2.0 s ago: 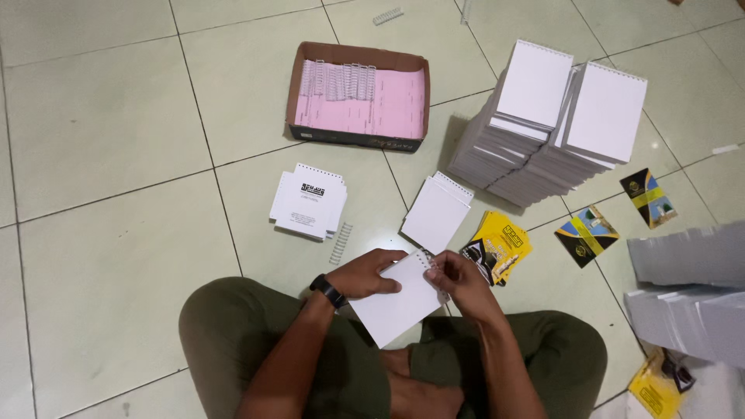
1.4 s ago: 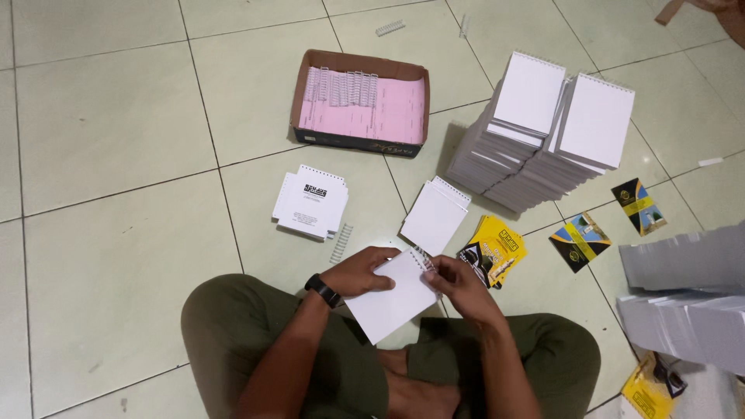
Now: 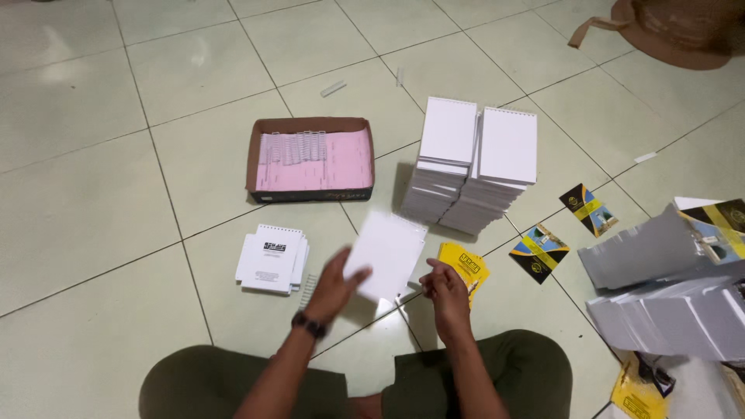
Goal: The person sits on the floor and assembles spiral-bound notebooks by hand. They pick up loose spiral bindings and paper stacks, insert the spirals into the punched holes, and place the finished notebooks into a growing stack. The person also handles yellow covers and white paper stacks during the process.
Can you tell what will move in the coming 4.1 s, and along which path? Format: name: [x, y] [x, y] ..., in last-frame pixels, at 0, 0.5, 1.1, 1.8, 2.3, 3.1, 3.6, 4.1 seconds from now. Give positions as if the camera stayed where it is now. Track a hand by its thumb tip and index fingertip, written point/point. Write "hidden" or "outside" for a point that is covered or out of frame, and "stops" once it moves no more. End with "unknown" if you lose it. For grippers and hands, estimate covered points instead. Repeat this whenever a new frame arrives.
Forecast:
white spiral notebook: [384, 255] [447, 124] stops
punched paper stack with logo: [272, 258] [272, 258] [272, 258] [267, 254] [342, 278] [361, 293] [325, 278] [339, 280]
yellow printed cover: [464, 269] [464, 269] [464, 269] [464, 269] [464, 269] [464, 269] [459, 266] [448, 270]
left hand: [377, 279]/[354, 261] [450, 147]/[418, 119] [310, 206]/[298, 185] [262, 270]/[253, 254] [331, 300]/[324, 280] [353, 308]/[350, 294] [323, 283]/[318, 267] [340, 288]/[339, 273]
right hand: [438, 278]/[429, 269] [428, 276]/[420, 275] [389, 292]/[390, 283] [277, 268]/[299, 258] [360, 300]/[365, 278] [372, 315]/[376, 299] [436, 306]/[441, 276] [446, 292]/[442, 282]

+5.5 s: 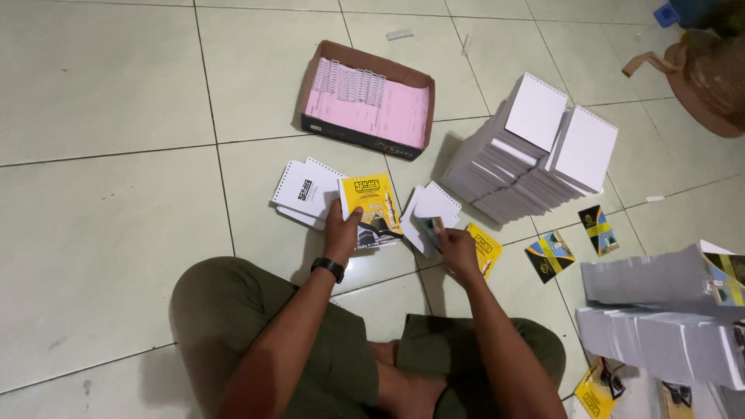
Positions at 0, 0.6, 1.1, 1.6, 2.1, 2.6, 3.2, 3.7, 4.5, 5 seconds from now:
punched paper stack with logo: [375, 246] [386, 224] [388, 242] [388, 241] [389, 240] [388, 240] [384, 243] [311, 189] [401, 280] [399, 285]
wire spiral binding: [339, 233] [339, 233] [339, 233] [339, 233] [339, 233] [339, 233] [339, 233] [337, 235] [414, 246] [413, 252]
yellow printed cover: [371, 209] [397, 190] hidden hidden hidden hidden hidden hidden hidden hidden
white punched cover sheet: [432, 230] [383, 226] hidden hidden hidden hidden hidden hidden hidden hidden
left hand: [368, 215]/[362, 207] [384, 222]/[361, 204] [378, 246]/[376, 230] [380, 246]/[362, 228] [382, 248]/[365, 229] [381, 245]/[373, 230] [385, 248]/[364, 226] [318, 198]/[290, 188] [407, 284]/[405, 270] [411, 288]/[411, 271]
right hand: [438, 232]/[433, 243] [398, 240]/[418, 217] [395, 261]/[400, 250] [398, 262]/[399, 254] [402, 256]/[410, 232] [398, 261]/[399, 248] [392, 267]/[400, 245] [333, 262]/[329, 247] [438, 265]/[433, 247] [423, 265]/[424, 259]

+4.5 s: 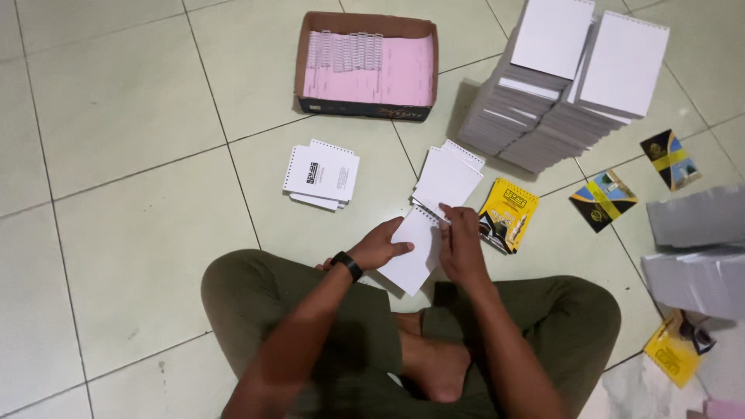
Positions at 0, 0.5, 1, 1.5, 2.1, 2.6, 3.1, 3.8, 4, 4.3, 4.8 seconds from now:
punched paper stack with logo: [413, 250] [411, 256] [419, 271] [417, 274] [413, 272] [410, 272] [409, 265] [408, 266] [408, 264] [406, 262] [401, 255]
wire spiral binding: [428, 213] [431, 219] [448, 247] [448, 258] [446, 259] [442, 247] [432, 233] [430, 232] [430, 229] [428, 226] [425, 220]
left hand: [418, 254]/[417, 239] [421, 258]/[423, 240] [431, 275]/[427, 243] [433, 279]/[426, 246] [427, 273]/[419, 242] [425, 275]/[419, 243] [415, 271]/[419, 249] [424, 273]/[420, 242] [417, 268]/[421, 249] [411, 265]/[416, 250] [409, 260]/[411, 244]
right hand: [448, 230]/[442, 212] [436, 232]/[437, 225] [435, 240]/[432, 233] [435, 239]/[432, 242] [435, 239]/[436, 245] stops

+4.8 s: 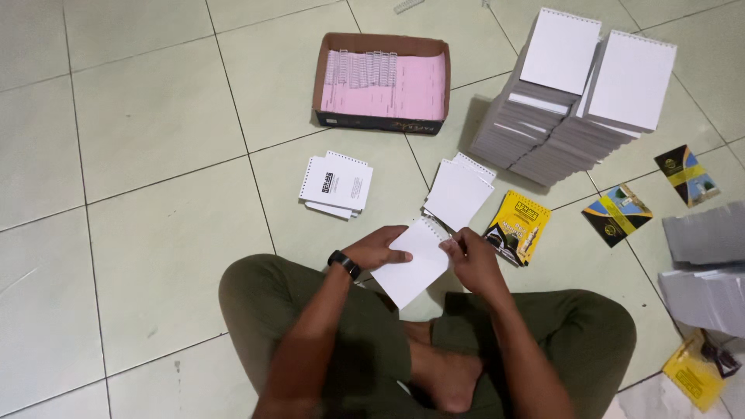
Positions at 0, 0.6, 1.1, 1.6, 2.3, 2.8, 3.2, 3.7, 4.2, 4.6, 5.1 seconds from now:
punched paper stack with logo: [411, 262] [413, 258] [415, 257] [419, 266] [422, 276] [420, 273] [420, 269] [426, 276] [422, 258] [440, 235] [428, 229]
wire spiral binding: [435, 229] [436, 226] [438, 224] [442, 234] [450, 247] [445, 246] [444, 239] [454, 244] [448, 227] [446, 220] [432, 209]
left hand: [418, 266]/[421, 251] [417, 262]/[418, 249] [420, 260]/[421, 247] [426, 268]/[427, 253] [436, 278]/[435, 246] [426, 278]/[430, 248] [434, 275]/[430, 243] [435, 281]/[441, 253] [438, 266]/[430, 232] [438, 248]/[436, 229] [422, 249]/[421, 231]
right hand: [446, 248]/[450, 255] [457, 245]/[455, 249] [449, 246]/[455, 247] [446, 254]/[456, 254] [446, 253]/[443, 253] [443, 262]/[450, 257] [441, 258]/[456, 255] [445, 254]/[450, 252] [452, 248]/[456, 250] [439, 253]/[445, 245] [433, 257]/[438, 248]

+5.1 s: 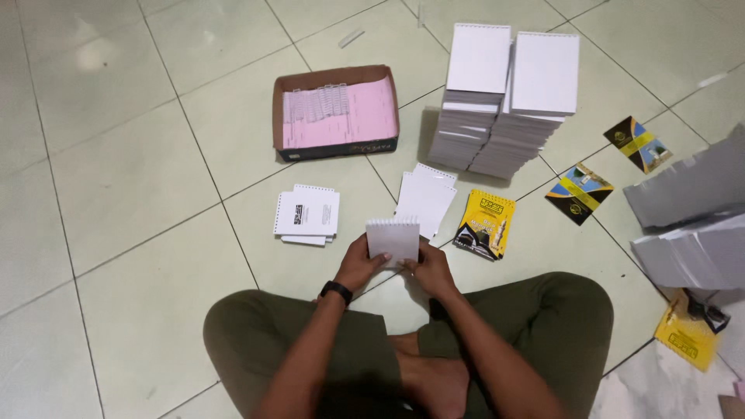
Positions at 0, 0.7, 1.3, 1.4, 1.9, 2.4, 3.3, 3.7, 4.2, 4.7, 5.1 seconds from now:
punched paper stack with logo: [392, 241] [479, 58] stops
wire spiral binding: [392, 221] [483, 23] stops
punched paper stack with logo: [306, 213] [306, 213] [306, 213] [306, 213] [297, 214] [295, 214] [368, 236] [383, 240] [383, 239] [379, 248] [391, 253]
left hand: [390, 261]/[387, 244] [488, 53]/[441, 35] [460, 66]/[426, 62] [421, 102]/[405, 89] [288, 227]/[262, 216] [296, 229]/[273, 212] [373, 246]/[360, 224] [380, 252]/[371, 237] [375, 253]/[373, 245] [379, 251]/[374, 244] [390, 257]/[385, 250]
right hand: [402, 267]/[407, 258] [438, 239]/[436, 230] [428, 246]/[426, 238] [422, 251]/[422, 246] [394, 259]/[394, 254] [311, 215]/[311, 196] [381, 256]/[387, 242] [396, 256]/[402, 239] [394, 256]/[401, 248] [450, 249]/[461, 219] [486, 250]/[477, 233]

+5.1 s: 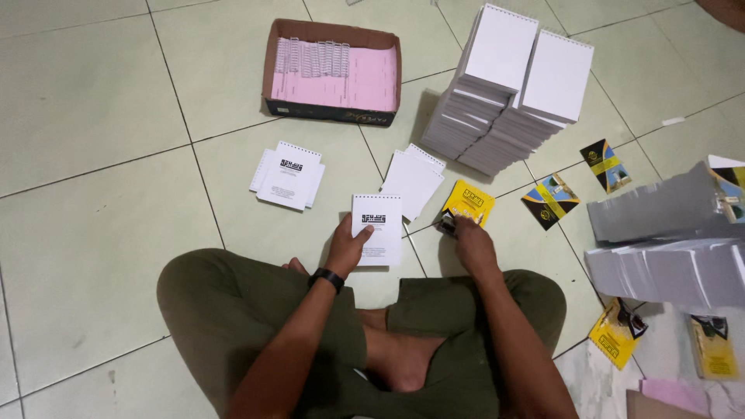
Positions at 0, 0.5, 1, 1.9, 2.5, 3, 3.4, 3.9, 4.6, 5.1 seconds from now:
punched paper stack with logo: [377, 229] [371, 228] [357, 253] [351, 221] [377, 219] [377, 222] [377, 221] [374, 221] [346, 210] [318, 197]
yellow printed cover: [466, 208] [463, 209] [355, 217] [369, 185] hidden hidden hidden hidden hidden hidden
white punched cover sheet: [412, 183] [412, 183] [412, 183] [357, 219] hidden hidden hidden hidden hidden hidden
left hand: [374, 233]/[369, 225] [371, 232]/[366, 225] [352, 219]/[344, 216] [353, 215]/[342, 205] [371, 236]/[363, 215] [368, 230]/[364, 212] [368, 231]/[362, 209] [367, 229]/[358, 225] [341, 217]/[331, 209] [316, 203]/[309, 197]
right hand: [465, 242]/[458, 224] [468, 225]/[461, 220] [392, 229]/[382, 215] [371, 259]/[364, 243] [388, 238]/[394, 232] [388, 238]/[392, 234] [386, 239]/[394, 234] [386, 240]/[392, 237] [399, 234]/[396, 227] [355, 291]/[347, 271]

